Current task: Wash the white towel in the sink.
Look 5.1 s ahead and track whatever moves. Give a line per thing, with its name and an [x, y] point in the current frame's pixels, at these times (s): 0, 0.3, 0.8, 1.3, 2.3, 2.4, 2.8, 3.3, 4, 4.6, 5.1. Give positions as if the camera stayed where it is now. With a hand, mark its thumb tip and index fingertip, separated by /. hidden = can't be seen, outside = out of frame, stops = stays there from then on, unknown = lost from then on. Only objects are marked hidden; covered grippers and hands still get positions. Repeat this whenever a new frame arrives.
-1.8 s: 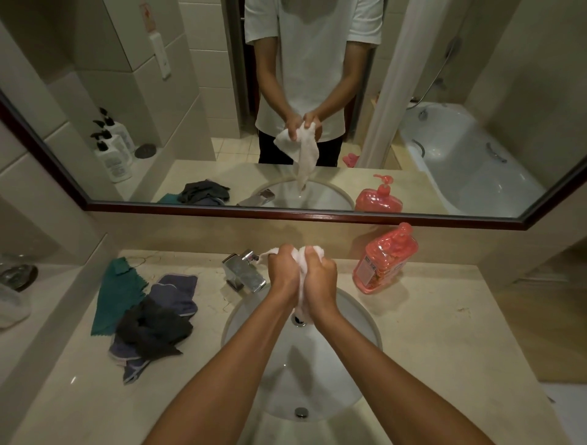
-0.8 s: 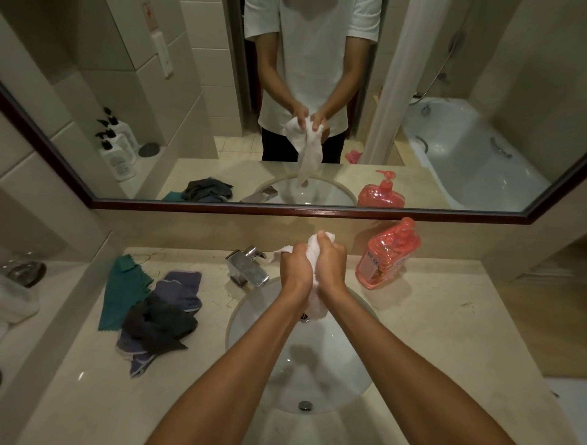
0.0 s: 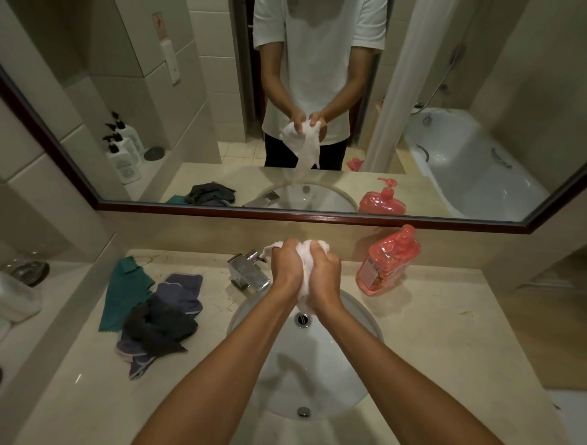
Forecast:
white towel: [305, 266] [312, 268] [303, 273] [301, 271] [309, 272] [309, 275] [300, 281] [312, 273] [303, 271] [306, 262] [325, 278]
left hand: [294, 244]/[302, 251] [302, 248]/[310, 257] [294, 242]/[300, 249] [294, 241]/[302, 249] [282, 239]/[288, 257] [289, 237]/[287, 254] [283, 232]/[295, 248] [299, 241]/[310, 256] [288, 230]/[299, 241] [304, 215]/[310, 222] [310, 235]/[325, 253]
right hand: [309, 247]/[296, 256] [319, 240]/[307, 250] [308, 252]/[294, 260] [308, 248]/[295, 260] [340, 238]/[328, 241] [332, 236]/[321, 240] [306, 250]/[297, 264] [314, 246]/[311, 254] [334, 258]/[324, 284] [325, 233]/[308, 241] [345, 212]/[334, 223]

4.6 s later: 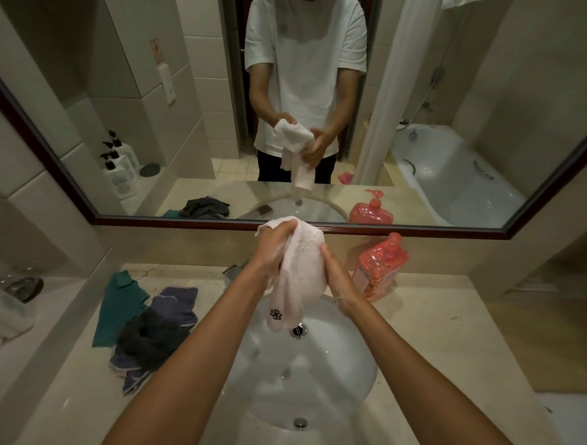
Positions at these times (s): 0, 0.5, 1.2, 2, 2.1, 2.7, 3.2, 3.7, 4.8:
white towel: [298, 269] [317, 283] [307, 278] [303, 267] [306, 278] [306, 288] [302, 290] [295, 286] [297, 281]
left hand: [295, 224]/[301, 230] [301, 242]/[316, 260] [293, 235]/[307, 253] [286, 238]/[281, 263] [292, 235]/[288, 262] [298, 240]/[299, 271] [291, 238]/[295, 265] [280, 235]/[284, 260] [294, 269]/[287, 257]
right hand: [316, 241]/[299, 248] [333, 220]/[324, 232] [312, 255]/[307, 249] [319, 240]/[314, 245] [314, 235]/[310, 244] [307, 246]/[307, 263] [307, 257]/[308, 271] [302, 256]/[306, 271] [321, 269]/[303, 272]

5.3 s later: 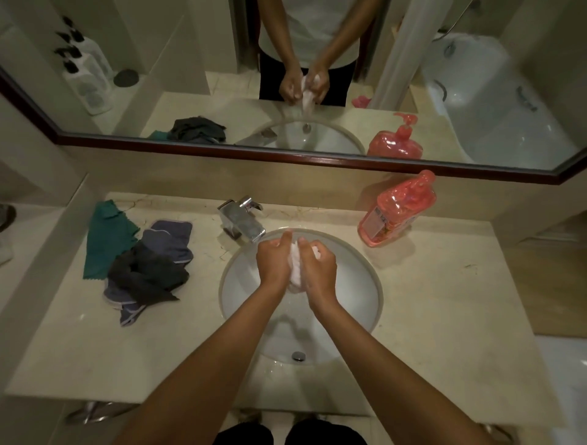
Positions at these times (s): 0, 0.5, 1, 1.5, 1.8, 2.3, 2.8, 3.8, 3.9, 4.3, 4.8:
white towel: [295, 263] [299, 267] [309, 257] [307, 248] [314, 241] [305, 244] [314, 244] [314, 248] [312, 244] [315, 240] [317, 236]
left hand: [286, 232]/[294, 250] [291, 236]/[296, 250] [297, 233]/[302, 249] [294, 218]/[297, 238] [301, 218]/[307, 232] [290, 207]/[298, 224] [303, 203]/[307, 228] [305, 221]/[316, 237] [297, 215]/[311, 232] [307, 217]/[311, 228] [317, 227]/[313, 196]
right hand: [300, 241]/[300, 257] [309, 242]/[302, 256] [309, 233]/[311, 244] [308, 227]/[304, 241] [319, 219]/[314, 233] [311, 224]/[306, 237] [317, 224]/[319, 239] [321, 218]/[321, 227] [322, 219]/[325, 212] [330, 227]/[329, 220] [334, 214]/[329, 220]

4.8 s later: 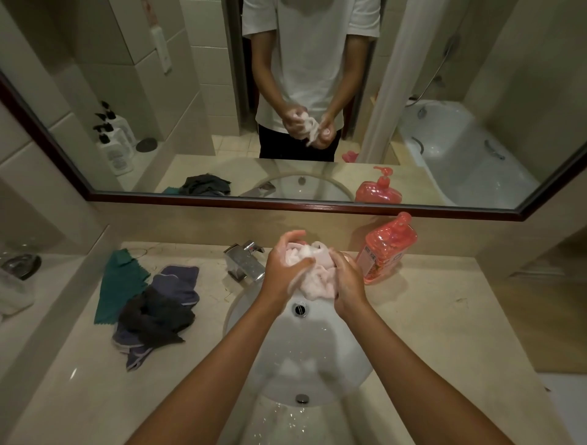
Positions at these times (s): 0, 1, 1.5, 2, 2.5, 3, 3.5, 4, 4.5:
white towel: [313, 270] [300, 279] [308, 272] [312, 261] [309, 269] [314, 276] [311, 263] [314, 254] [307, 261]
left hand: [312, 261]/[307, 235] [298, 238]/[299, 260] [295, 244]/[300, 260] [294, 238]/[311, 245] [301, 236]/[302, 264] [312, 252]/[310, 259] [303, 236]/[308, 241] [298, 232]/[301, 233] [296, 230]/[303, 249]
right hand: [326, 251]/[322, 256] [311, 249]/[306, 264] [307, 244]/[303, 253] [324, 240]/[314, 241] [322, 240]/[319, 259] [313, 251]/[303, 259] [315, 244]/[301, 245] [321, 234]/[304, 245] [317, 246]/[313, 244]

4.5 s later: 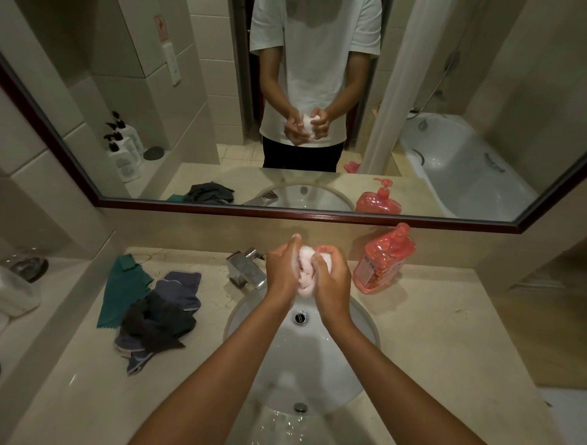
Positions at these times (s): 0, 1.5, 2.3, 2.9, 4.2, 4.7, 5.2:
white towel: [307, 269] [304, 268] [304, 268] [315, 283] [311, 267] [319, 276] [312, 266]
left hand: [297, 239]/[304, 258] [292, 241]/[296, 267] [301, 251]/[302, 269] [311, 258]/[309, 273] [308, 247]/[317, 253] [307, 255]/[316, 260] [313, 256]/[299, 240]
right hand: [317, 255]/[313, 253] [313, 250]/[311, 255] [312, 254]/[315, 268] [319, 267]/[312, 269] [321, 250]/[315, 256] [329, 255]/[322, 261] [321, 254]/[317, 253]

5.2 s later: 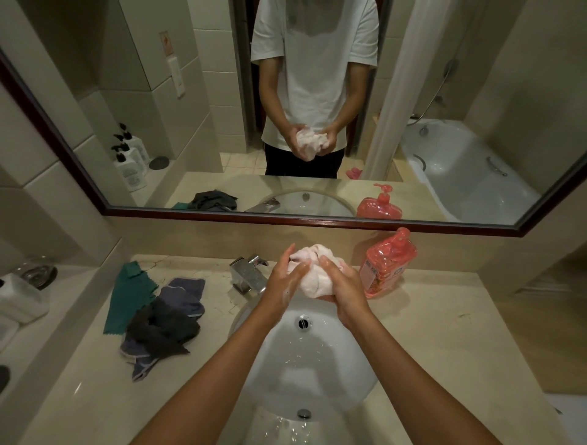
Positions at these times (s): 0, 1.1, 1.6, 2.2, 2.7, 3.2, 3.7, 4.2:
white towel: [313, 270] [306, 282] [307, 284] [309, 287] [306, 287] [314, 283] [307, 288] [299, 272]
left hand: [313, 260]/[300, 245] [300, 235]/[309, 265] [296, 240]/[295, 261] [306, 240]/[314, 264] [298, 238]/[302, 260] [300, 238]/[301, 262] [302, 238]/[304, 266] [280, 219]/[281, 242]
right hand: [321, 258]/[317, 258] [316, 250]/[309, 273] [312, 256]/[311, 278] [318, 252]/[314, 266] [315, 254]/[319, 276] [325, 247]/[324, 266] [313, 246]/[313, 266] [303, 256]/[296, 256]

